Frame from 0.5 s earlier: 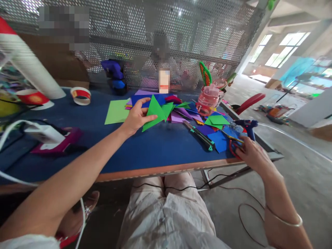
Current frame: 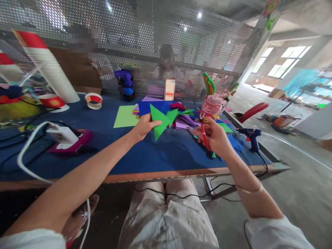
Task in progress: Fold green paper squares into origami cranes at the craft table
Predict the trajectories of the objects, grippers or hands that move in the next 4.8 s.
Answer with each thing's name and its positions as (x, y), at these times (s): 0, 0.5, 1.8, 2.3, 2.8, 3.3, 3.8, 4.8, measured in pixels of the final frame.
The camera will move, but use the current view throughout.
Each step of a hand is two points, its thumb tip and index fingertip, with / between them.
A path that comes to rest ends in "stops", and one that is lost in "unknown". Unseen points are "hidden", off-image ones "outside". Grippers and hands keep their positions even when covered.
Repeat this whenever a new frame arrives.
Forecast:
green folded paper triangle: (159, 121) (157, 127) (151, 119) stops
red and yellow scissors: (204, 133) (169, 121) (172, 126) stops
left hand: (165, 123)/(162, 119) (163, 115)/(162, 118) (163, 119)/(159, 117) (163, 121)/(161, 117) stops
right hand: (194, 130)/(196, 121) (166, 126)/(168, 118) (163, 133)/(169, 123) (162, 134)/(169, 124) (162, 134)/(169, 125) (163, 133)/(169, 124) (165, 133)/(169, 124) (167, 132)/(170, 125)

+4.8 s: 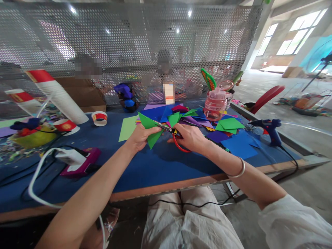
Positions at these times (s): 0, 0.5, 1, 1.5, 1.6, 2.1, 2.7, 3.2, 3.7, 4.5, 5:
green folded paper triangle: (151, 127) (151, 126) (151, 125) (151, 125) (151, 125) (151, 125) (155, 134) (161, 139) (161, 141) (161, 139) (162, 135)
red and yellow scissors: (174, 132) (174, 132) (174, 132) (174, 132) (174, 132) (174, 132) (181, 128) (179, 132) (178, 133) (178, 132) (180, 129)
left hand: (164, 130)/(162, 126) (165, 130)/(161, 126) (165, 130)/(161, 126) (165, 130)/(161, 126) (165, 130)/(162, 126) (165, 130)/(162, 126) (165, 125)/(164, 127) (167, 126)/(164, 128) (160, 121)/(155, 130) (150, 113)/(152, 124) (150, 115)/(154, 121)
right hand: (170, 138)/(173, 130) (169, 140)/(173, 129) (170, 139)/(173, 128) (170, 139)/(173, 128) (170, 139)/(173, 128) (171, 138)/(173, 129) (166, 128)/(174, 131) (167, 134)/(174, 135) (168, 135)/(174, 137) (169, 135)/(173, 136) (168, 132)/(175, 132)

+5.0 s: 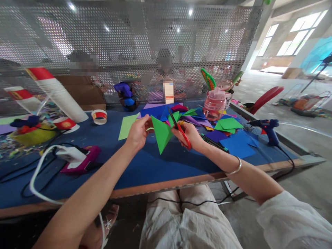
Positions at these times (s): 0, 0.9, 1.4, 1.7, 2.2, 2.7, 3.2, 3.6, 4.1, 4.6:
green folded paper triangle: (161, 133) (159, 136) (159, 146) (159, 146) (159, 147) (158, 147) (159, 147) (162, 139) (160, 118) (152, 121)
red and yellow scissors: (179, 128) (177, 129) (174, 136) (175, 137) (175, 138) (176, 138) (176, 138) (178, 132) (179, 127) (179, 129)
left hand: (150, 114)/(153, 120) (157, 117)/(153, 121) (160, 124)/(157, 129) (160, 124)/(157, 128) (160, 125)/(157, 129) (161, 125)/(157, 129) (162, 126)/(157, 129) (159, 120)/(155, 123) (145, 113)/(142, 115) (170, 130)/(165, 130)
right hand: (167, 131)/(174, 131) (164, 133)/(173, 134) (161, 137)/(173, 141) (161, 138)/(173, 142) (161, 138)/(175, 143) (161, 139)/(177, 143) (161, 138)/(178, 143) (167, 126)/(173, 136) (166, 131)/(173, 131) (165, 132)/(172, 133)

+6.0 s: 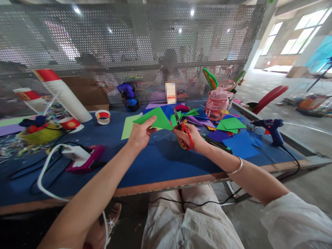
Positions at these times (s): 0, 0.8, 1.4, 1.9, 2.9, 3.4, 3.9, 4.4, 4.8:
green folded paper triangle: (156, 118) (155, 118) (144, 115) (144, 115) (146, 115) (146, 116) (148, 115) (150, 118) (151, 118)
red and yellow scissors: (181, 128) (181, 127) (178, 133) (177, 137) stops
left hand: (158, 116)/(153, 119) (166, 124)/(161, 123) (164, 123)/(161, 124) (162, 123)/(160, 124) (164, 124)/(161, 124) (164, 124)/(161, 124) (165, 124)/(162, 125) (164, 126)/(163, 127) (166, 127)/(164, 129)
right hand: (169, 131)/(176, 133) (169, 130)/(176, 132) (165, 131)/(174, 136) (164, 139)/(175, 142) (164, 137)/(177, 142) stops

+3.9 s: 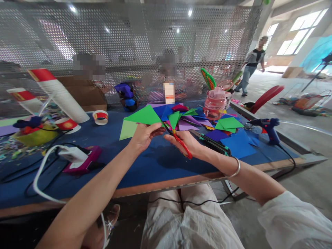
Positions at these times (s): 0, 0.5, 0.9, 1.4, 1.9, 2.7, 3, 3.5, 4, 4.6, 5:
green folded paper triangle: (146, 116) (148, 118) (149, 119) (149, 119) (150, 119) (153, 121) (153, 121) (154, 121) (151, 120) stops
red and yellow scissors: (177, 138) (176, 138) (176, 138) (176, 138) (176, 138) (177, 138) (177, 138) (177, 138) (189, 131) (240, 133) (239, 136)
left hand: (163, 124)/(161, 126) (163, 126)/(161, 127) (165, 128)/(163, 129) (166, 128)/(163, 130) (166, 128)/(164, 129) (169, 131)/(165, 132) (169, 131)/(166, 132) (170, 131)/(167, 133) (167, 128)/(165, 129) (167, 126)/(166, 128) (165, 126)/(165, 129)
right hand: (162, 136)/(176, 144) (163, 137)/(176, 144) (163, 136)/(176, 144) (163, 137)/(176, 144) (163, 136)/(175, 144) (164, 135)/(175, 143) (164, 135)/(175, 143) (163, 135)/(175, 143) (175, 129)/(186, 132) (236, 134)/(233, 130) (208, 137)/(202, 135)

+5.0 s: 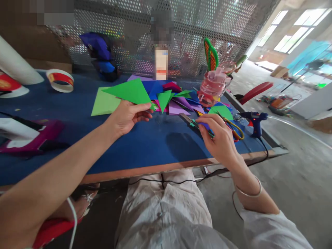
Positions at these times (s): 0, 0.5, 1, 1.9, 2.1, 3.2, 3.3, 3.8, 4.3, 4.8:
green folded paper triangle: (131, 92) (149, 104) (156, 117) (153, 112) (153, 112) (155, 113) (155, 114) (155, 113) (152, 126) (157, 136)
black and green utility knife: (194, 125) hidden hidden (192, 123) (201, 130) (214, 117) (215, 118) (218, 125) stops
left hand: (151, 105)/(151, 109) (165, 124)/(162, 117) (157, 109)/(159, 114) (148, 105)/(154, 103) (147, 104)/(154, 103) (150, 105)/(153, 108) (154, 106)/(152, 111) (155, 114)/(154, 108) (148, 120)/(151, 108) (140, 137)/(148, 136)
right hand: (201, 125)/(193, 122) (158, 108)/(160, 108) (167, 114)/(163, 115) (193, 126)/(196, 122) (203, 135)/(204, 129) (214, 120)/(218, 115) (202, 118)/(203, 109) (166, 122)/(159, 124) (167, 129)/(162, 132) (171, 131)/(166, 136)

